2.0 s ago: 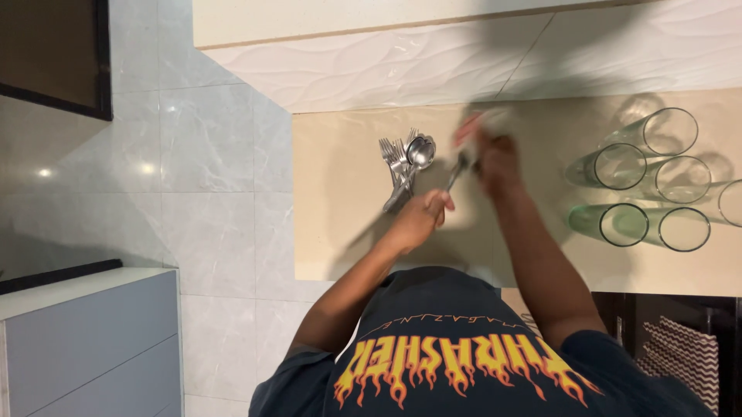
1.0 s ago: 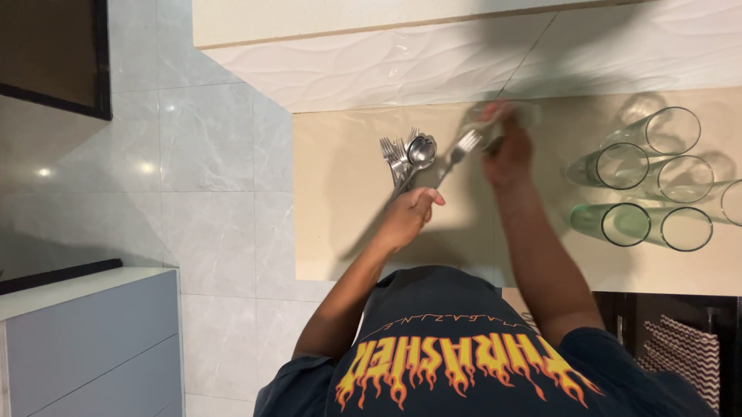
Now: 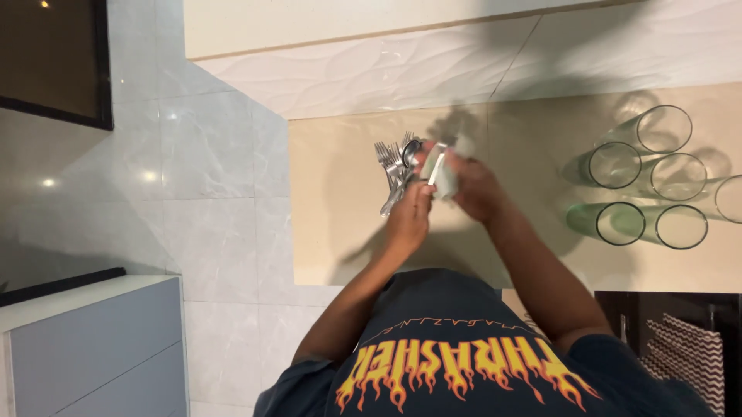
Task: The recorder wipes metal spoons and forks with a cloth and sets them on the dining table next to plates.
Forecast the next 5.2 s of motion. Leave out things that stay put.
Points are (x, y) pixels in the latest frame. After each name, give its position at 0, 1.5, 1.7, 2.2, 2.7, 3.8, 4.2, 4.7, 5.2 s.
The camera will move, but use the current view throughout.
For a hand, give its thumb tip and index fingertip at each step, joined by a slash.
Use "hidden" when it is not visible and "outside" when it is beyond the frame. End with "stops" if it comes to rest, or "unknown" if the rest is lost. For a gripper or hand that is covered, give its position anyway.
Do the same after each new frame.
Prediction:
metal fork: (437, 166) (441, 159) (434, 160) (438, 172) (417, 153) (308, 181) (158, 166) (79, 97) outside
pale green cloth: (448, 166) (457, 168) (452, 186) (447, 172) (441, 190) (450, 186) (450, 186) hidden hidden
left hand: (426, 189)/(431, 188) (434, 157)/(446, 147) (425, 147)/(438, 137) (427, 162)/(441, 159) (422, 163)/(432, 159) (309, 189)/(317, 184) (155, 174)/(167, 168) (77, 104)/(89, 99) outside
right hand: (459, 146)/(439, 143) (445, 152)/(442, 173) (440, 174)/(437, 191) (436, 161)/(430, 181) (430, 183)/(428, 200) (317, 200)/(319, 191) (218, 167)/(223, 162) (161, 83)/(167, 79) outside

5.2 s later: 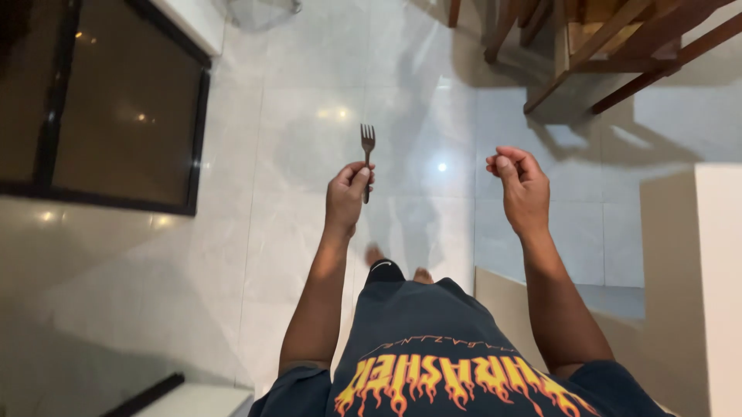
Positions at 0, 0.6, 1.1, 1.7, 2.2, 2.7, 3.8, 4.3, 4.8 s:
metal fork: (368, 162) outside outside outside outside outside outside outside outside
left hand: (366, 170)/(374, 167) outside outside outside outside outside outside outside outside
right hand: (502, 159)/(497, 152) outside outside outside outside outside outside outside outside

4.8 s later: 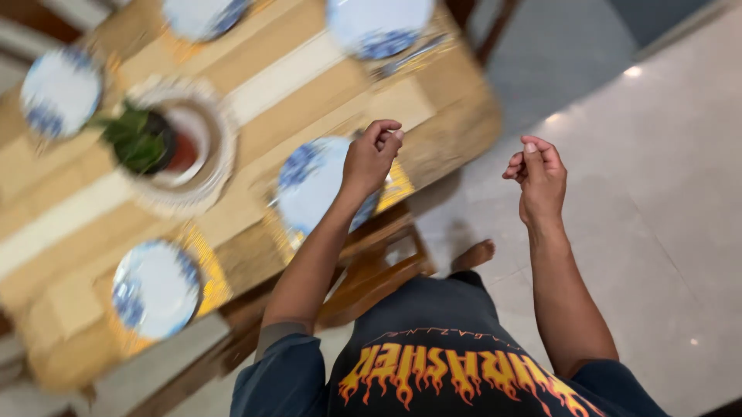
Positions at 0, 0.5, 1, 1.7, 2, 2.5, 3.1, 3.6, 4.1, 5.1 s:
left hand: (400, 135)/(398, 130) outside outside outside outside outside outside outside outside outside
right hand: (531, 144)/(523, 139) outside outside outside outside outside outside outside outside outside

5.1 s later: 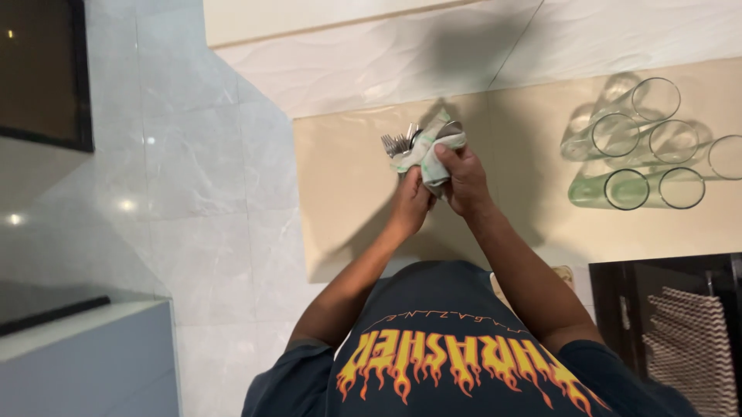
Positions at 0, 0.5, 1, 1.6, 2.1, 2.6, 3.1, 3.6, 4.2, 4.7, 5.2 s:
pale green cloth: (431, 151) (430, 154) (473, 118) (429, 141) (434, 151) (427, 151) (438, 151) (425, 169) (423, 191) (428, 135) (445, 141)
metal spoon: (438, 148) (422, 143) (397, 152) (425, 154) (436, 150) (443, 151) (453, 130) (418, 142) (367, 117) (435, 136) (440, 145)
left hand: (430, 178)/(434, 180) (410, 168)/(413, 168) (386, 171)/(392, 172) (417, 173)/(424, 181) (430, 174)/(436, 184) (430, 174)/(431, 190) (420, 175)/(432, 183) (415, 133)/(419, 141) (373, 117)/(389, 121) (422, 155)/(435, 162) (423, 165)/(430, 174)
right hand: (444, 146)/(445, 136) (431, 141)/(429, 136) (473, 115)/(475, 109) (421, 132)/(423, 132) (435, 135)/(434, 142) (459, 128)/(442, 135) (460, 124)/(451, 129) (422, 147)/(413, 158) (421, 169)/(420, 177) (446, 135)/(427, 141) (440, 132)/(438, 130)

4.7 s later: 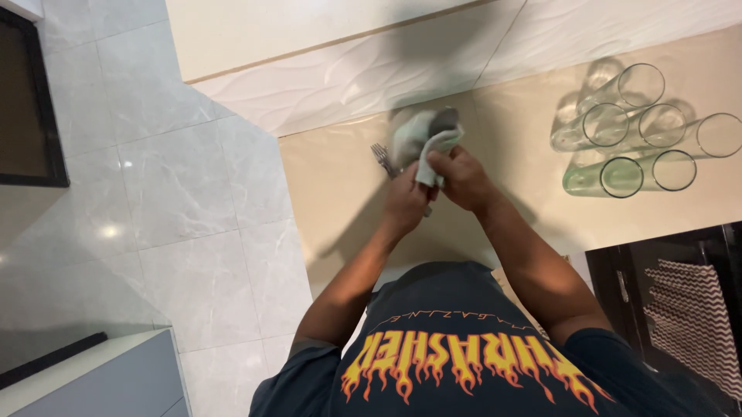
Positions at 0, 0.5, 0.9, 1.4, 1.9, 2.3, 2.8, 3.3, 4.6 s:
pale green cloth: (425, 144) (443, 148) (452, 155) (455, 157) (448, 157) (466, 141) (456, 151) (428, 169) (458, 166)
metal spoon: (434, 145) (438, 153) (429, 168) (425, 172) (438, 165) (441, 171) (460, 151) (433, 135) (396, 136)
left hand: (423, 165)/(436, 171) (424, 175)/(431, 183) (413, 184)/(417, 188) (409, 185)/(412, 191) (419, 180)/(425, 193) (429, 183)/(436, 197) (430, 183)/(435, 196) (405, 145)/(407, 134) (386, 151)/(399, 159)
right hand: (446, 145)/(427, 152) (439, 141)/(436, 138) (441, 158)/(439, 155) (438, 161)/(439, 166) (439, 151)/(436, 154) (478, 127)/(467, 136) (472, 138)/(461, 139) (429, 160)/(422, 160) (461, 141)/(442, 151)

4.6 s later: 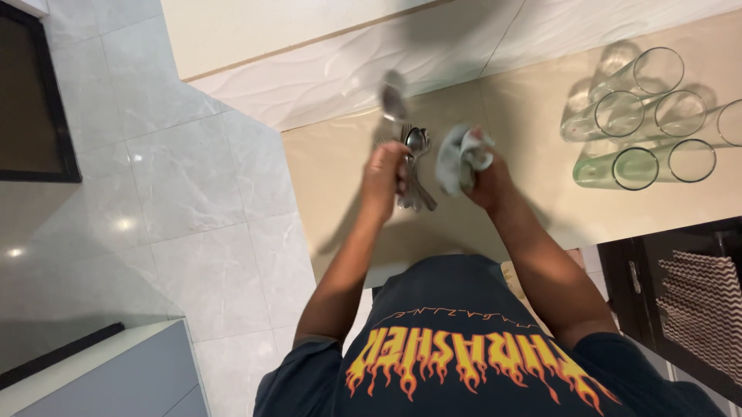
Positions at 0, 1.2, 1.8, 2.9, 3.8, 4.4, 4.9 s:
pale green cloth: (461, 159) (459, 133) (424, 160) (458, 183) (477, 182) (471, 174) (471, 174)
metal spoon: (397, 130) (455, 145) (439, 153) (469, 163) (434, 186) (437, 207) (345, 230)
left hand: (387, 146)/(401, 153) (442, 171)/(448, 171) (428, 180)/(433, 181) (433, 199)/(440, 199) (430, 189)/(430, 178) (433, 206)/(432, 195) (330, 214)/(342, 223)
right hand: (464, 134)/(445, 144) (467, 115)/(458, 122) (441, 136)/(436, 144) (469, 172)/(457, 180) (480, 204)/(484, 195) (439, 220)/(433, 211) (348, 238)/(344, 230)

